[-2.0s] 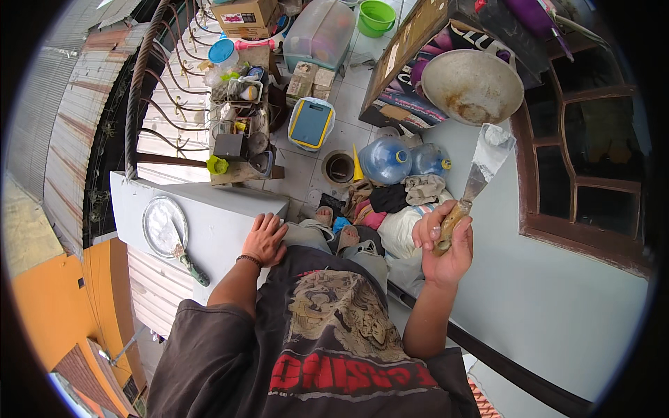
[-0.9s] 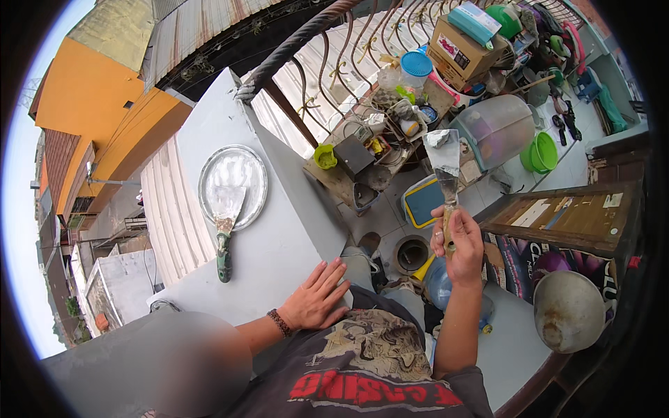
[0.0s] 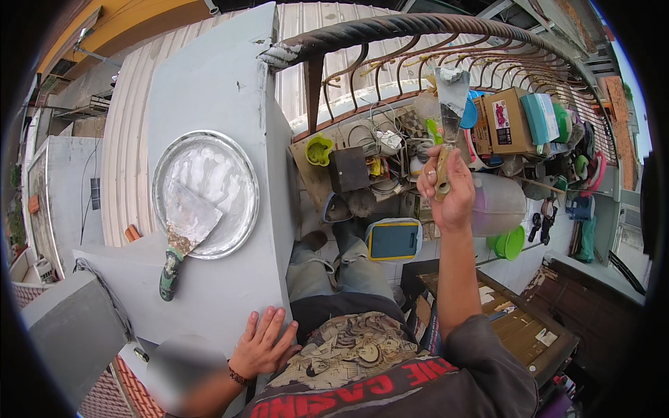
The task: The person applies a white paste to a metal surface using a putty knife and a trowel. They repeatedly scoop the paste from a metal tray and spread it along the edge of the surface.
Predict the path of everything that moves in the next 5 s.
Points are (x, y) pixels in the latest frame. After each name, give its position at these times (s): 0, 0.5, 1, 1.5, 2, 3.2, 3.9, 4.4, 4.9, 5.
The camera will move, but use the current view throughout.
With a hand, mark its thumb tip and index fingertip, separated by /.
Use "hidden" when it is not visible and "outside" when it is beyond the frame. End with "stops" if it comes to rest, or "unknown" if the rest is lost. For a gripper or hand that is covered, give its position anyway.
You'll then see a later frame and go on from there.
putty knife with wooden handle: (448, 134) (444, 23) outside outside outside outside (317, 48) (298, 77) (293, 13) (281, 12)
left hand: (294, 347)/(290, 323) (238, 235)/(220, 216) (219, 27)/(206, 33) (209, 48)/(207, 54) (207, 47)/(203, 47) (205, 37)/(200, 49) (211, 31)/(207, 45) (212, 30)/(210, 44) stops
right hand: (456, 154)/(430, 151) (461, 38)/(429, 43) outside outside outside outside (342, 65)/(333, 40) (321, 107)/(314, 77) (308, 14)/(322, 12) (294, 3)/(314, 4)

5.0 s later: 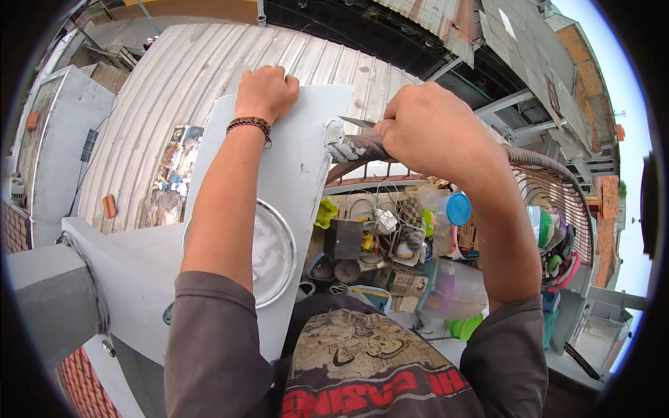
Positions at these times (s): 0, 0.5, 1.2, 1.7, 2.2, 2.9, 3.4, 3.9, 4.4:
putty knife with wooden handle: (372, 125) (352, 128) (324, 131) (353, 142) (355, 152) (377, 148) (370, 160) (320, 191) (331, 192)
right hand: (389, 128)/(400, 129) (352, 117)/(371, 133) (341, 159)/(348, 158) (365, 175)/(370, 173) (362, 180)/(372, 158) (389, 154)/(388, 159) (377, 179)/(382, 169) (319, 230)/(334, 198) (329, 233)/(337, 200)

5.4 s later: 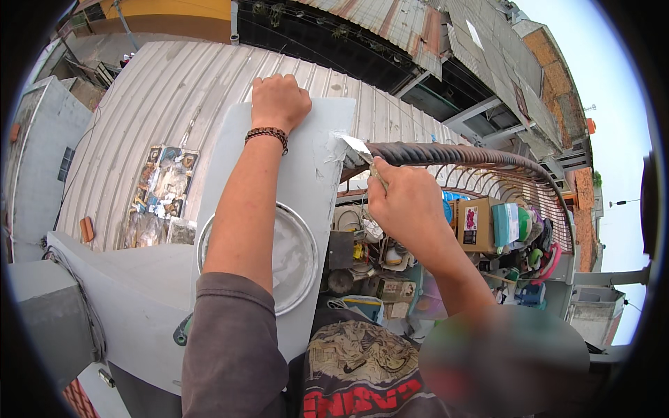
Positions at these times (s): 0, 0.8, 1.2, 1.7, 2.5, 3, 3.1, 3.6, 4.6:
putty knife with wooden handle: (370, 162) (377, 169) (355, 160) (348, 161) (364, 125) (341, 142) (348, 129) (356, 154) (350, 185)
right hand: (372, 183)/(377, 165) (402, 178)/(390, 159) (383, 157)/(367, 146) (390, 151)/(365, 143) (391, 120)/(371, 113) (371, 123)/(352, 124) (373, 109)/(355, 111) (379, 178)/(373, 152) (368, 217)/(366, 184)

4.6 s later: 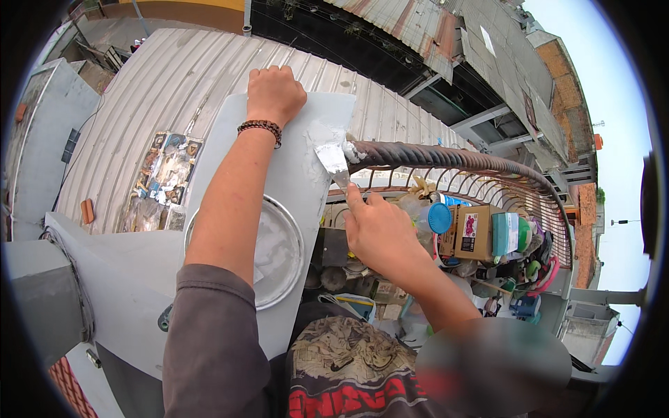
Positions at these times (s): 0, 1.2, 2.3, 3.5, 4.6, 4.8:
putty knife with wooden handle: (344, 183) (358, 155) (360, 176) (353, 198) (362, 156) (355, 173)
right hand: (359, 216)/(360, 183) (360, 186)/(368, 156) (373, 203)/(367, 174) (375, 221)/(364, 193) (367, 191)/(369, 162) (361, 202)/(365, 175)

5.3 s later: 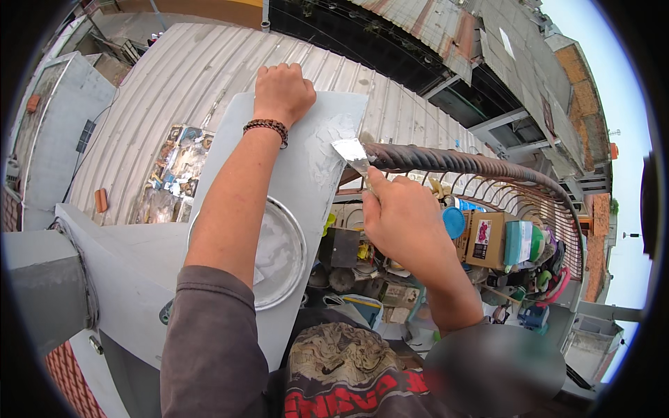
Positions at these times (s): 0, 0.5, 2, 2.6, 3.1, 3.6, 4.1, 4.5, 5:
putty knife with wooden handle: (365, 170) (366, 190) (366, 212) (369, 178) (365, 206) (386, 173) (396, 153) (380, 192) (365, 207)
right hand: (369, 194)/(377, 169) (365, 226)/(380, 192) (377, 236)/(371, 206) (380, 213)/(378, 182) (375, 244)/(375, 215) (403, 197)/(396, 173) (422, 161)/(408, 145) (402, 226)/(395, 203) (378, 224)/(367, 207)

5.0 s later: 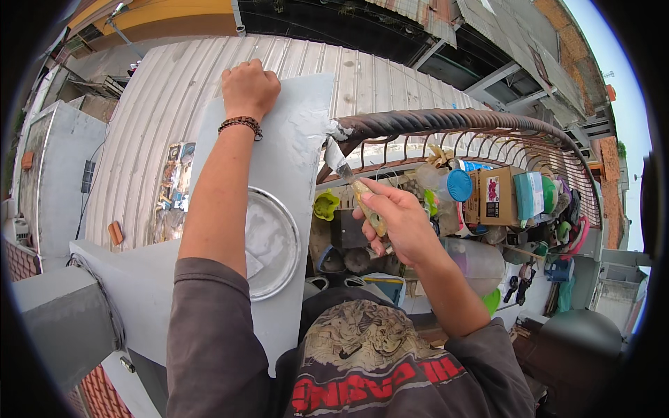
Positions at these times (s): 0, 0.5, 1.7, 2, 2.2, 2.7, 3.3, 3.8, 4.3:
putty knife with wooden handle: (350, 180) (359, 163) (365, 140) (367, 125) (372, 120) (371, 106) (376, 107) (335, 147) (333, 145)
right hand: (364, 194)/(354, 180) (373, 197)/(368, 176) (396, 161)/(382, 137) (397, 148)/(381, 126) (397, 139)/(381, 118) (400, 120)/(381, 104) (405, 124)/(392, 104) (339, 196)/(345, 156) (326, 190)/(344, 151)

